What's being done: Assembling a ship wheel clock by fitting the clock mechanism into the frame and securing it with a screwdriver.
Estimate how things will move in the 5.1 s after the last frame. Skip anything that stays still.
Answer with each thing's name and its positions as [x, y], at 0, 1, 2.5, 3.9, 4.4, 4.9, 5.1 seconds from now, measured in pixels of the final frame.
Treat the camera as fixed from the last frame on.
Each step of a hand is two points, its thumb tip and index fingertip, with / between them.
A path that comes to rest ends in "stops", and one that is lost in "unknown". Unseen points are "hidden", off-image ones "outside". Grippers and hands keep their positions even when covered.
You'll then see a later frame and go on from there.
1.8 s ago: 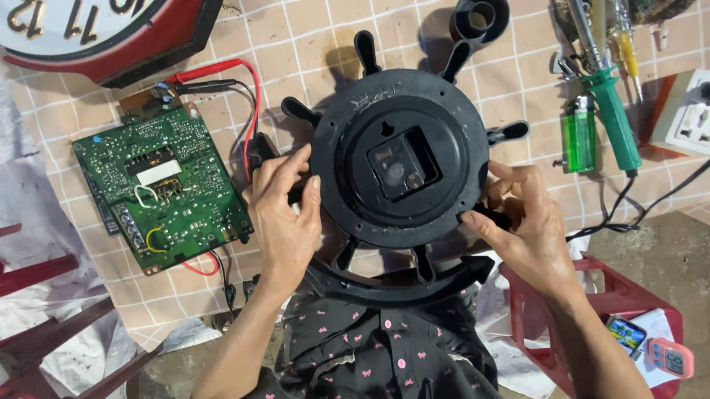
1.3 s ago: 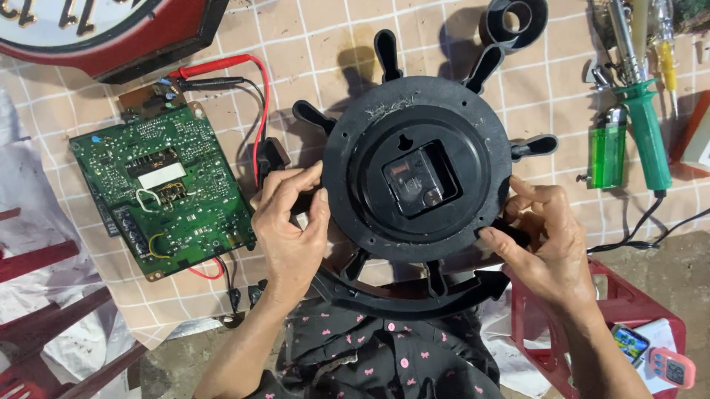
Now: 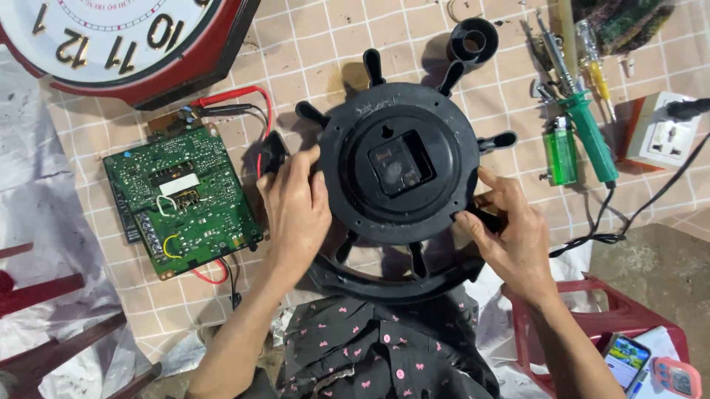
black ship wheel clock: [397, 164] [394, 137] stops
left hand: [318, 172]/[320, 150] [446, 171]/[449, 130] [434, 169]/[449, 133] [461, 139]/[484, 110] [460, 139]/[475, 117] [475, 147]/[490, 106] [472, 121]/[486, 71]
right hand: [459, 213]/[481, 171] [446, 192]/[475, 152] [564, 183]/[563, 177] [513, 176]/[513, 169] [512, 175]/[513, 170] [512, 174]/[513, 170] [519, 179]/[516, 174]

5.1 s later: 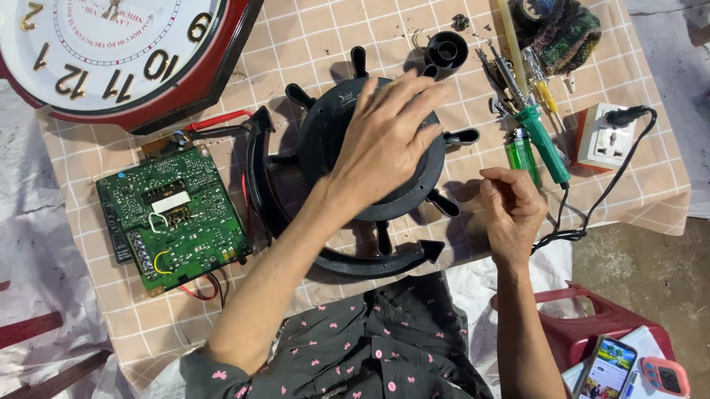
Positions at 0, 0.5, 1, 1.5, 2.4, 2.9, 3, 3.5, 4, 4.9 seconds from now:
small silver screw: hidden hidden hidden [436, 184] [419, 176] [416, 179] [416, 179] [416, 178] [417, 178] [421, 186]
left hand: [440, 128]/[447, 84] [419, 180]/[427, 162] [419, 181]/[426, 161] [417, 180]/[420, 161] [416, 178]/[418, 163] [417, 170]/[418, 164] stops
right hand: [487, 179]/[484, 175] [476, 179]/[485, 174] [481, 177]/[492, 172] [439, 184]/[441, 179] [423, 181]/[421, 183] [418, 182]/[414, 188] [419, 182]/[415, 187] [419, 181]/[415, 188] [418, 186]/[413, 188] [549, 174]/[558, 156]

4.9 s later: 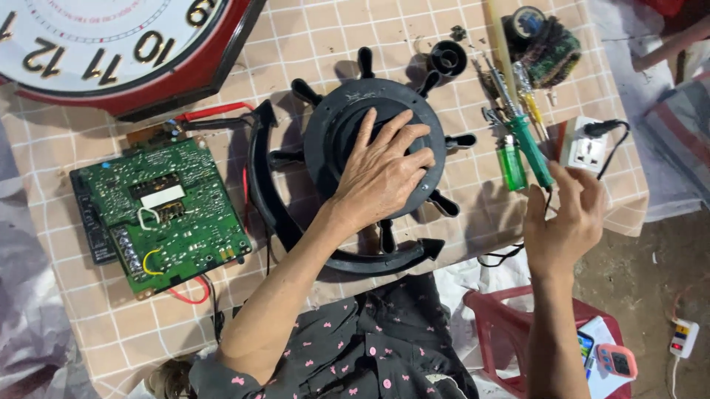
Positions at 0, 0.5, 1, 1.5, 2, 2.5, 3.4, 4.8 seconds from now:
red and clear handled screwdriver: hidden hidden [549, 149] [542, 153] [525, 186] [476, 192] [455, 172] [447, 178]
left hand: [422, 169]/[425, 168] [420, 169]/[425, 167] [420, 170]/[428, 165] [421, 170]/[426, 167] [420, 169]/[424, 167] [419, 169]/[424, 167] [429, 181]/[432, 170] [447, 186]/[429, 191]
right hand: [540, 179]/[550, 162] [546, 171]/[555, 155] [571, 150]/[555, 154] [556, 157]/[553, 151] [549, 181]/[545, 184] [490, 190]/[490, 189] [443, 157]/[478, 180] [454, 162]/[479, 170]

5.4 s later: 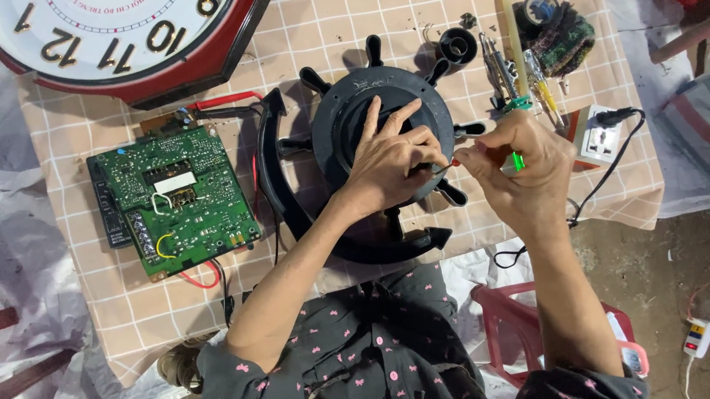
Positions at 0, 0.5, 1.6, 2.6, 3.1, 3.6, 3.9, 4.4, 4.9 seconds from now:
red and clear handled screwdriver: [456, 162] [519, 176] [514, 203] [507, 203] [502, 201] [500, 202] [516, 205] [515, 184] [493, 177]
left hand: [425, 165]/[442, 172] [431, 160]/[449, 164] [365, 193]/[354, 155] [418, 201]/[422, 151] [419, 201]/[424, 153] [418, 207]/[425, 154] [416, 208]/[424, 155] [416, 204]/[422, 158] [413, 194]/[420, 158]
right hand: [454, 146]/[484, 155] [556, 166]/[565, 173] [554, 207]/[552, 216] [542, 211]/[539, 223] [538, 209]/[534, 221] [539, 210]/[533, 218] [560, 216]/[556, 224] [552, 186]/[541, 181] [522, 166]/[523, 174]

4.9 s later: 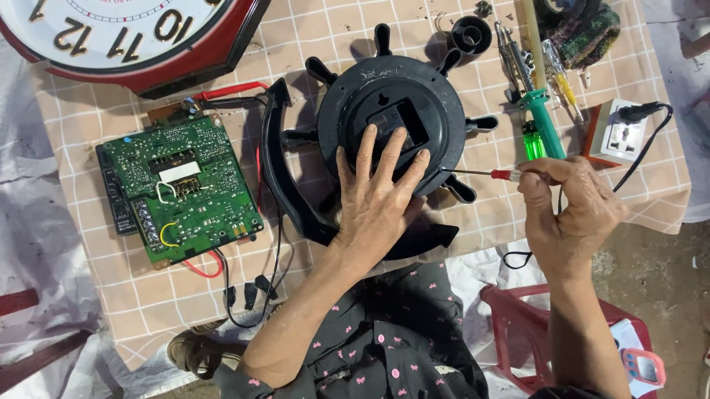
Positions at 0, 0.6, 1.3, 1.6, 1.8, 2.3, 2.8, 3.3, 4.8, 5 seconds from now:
red and clear handled screwdriver: [500, 174] [494, 168] [464, 169] [464, 160] [464, 166] [472, 157] [483, 168] [467, 160] [464, 164] [474, 157]
right hand: [531, 163]/[533, 172] [510, 157]/[517, 160] [470, 161]/[473, 165] [466, 142]/[484, 153] [472, 139]/[502, 170] [500, 153]/[465, 123] [480, 150]/[519, 162] [464, 156]/[497, 154] [458, 152]/[496, 133] [484, 147]/[492, 152]

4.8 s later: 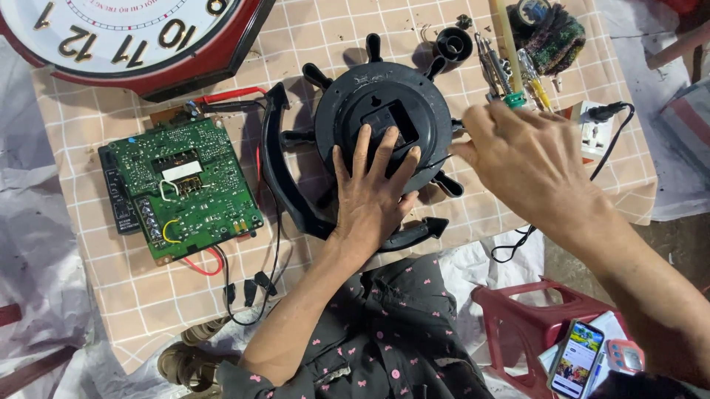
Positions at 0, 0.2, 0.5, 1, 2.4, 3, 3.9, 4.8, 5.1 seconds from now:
red and clear handled screwdriver: [454, 154] [463, 148] [453, 160] [451, 159] [509, 153] [473, 155] [467, 162] [563, 159] [563, 128]
left hand: [411, 195]/[415, 152] [407, 193]/[414, 152] [405, 192]/[414, 152] [407, 190]/[414, 153] [399, 161]/[391, 117] [324, 115]/[317, 119] [329, 120]/[321, 119] [324, 128]/[324, 104] [325, 126]/[322, 103]
right hand: [448, 143]/[481, 125] [471, 138]/[478, 142] [461, 158]/[502, 144] [451, 154]/[499, 140] [498, 162]/[495, 149] [447, 154]/[455, 138] [451, 153]/[453, 137] [540, 142]/[568, 126] [520, 155]/[538, 150]

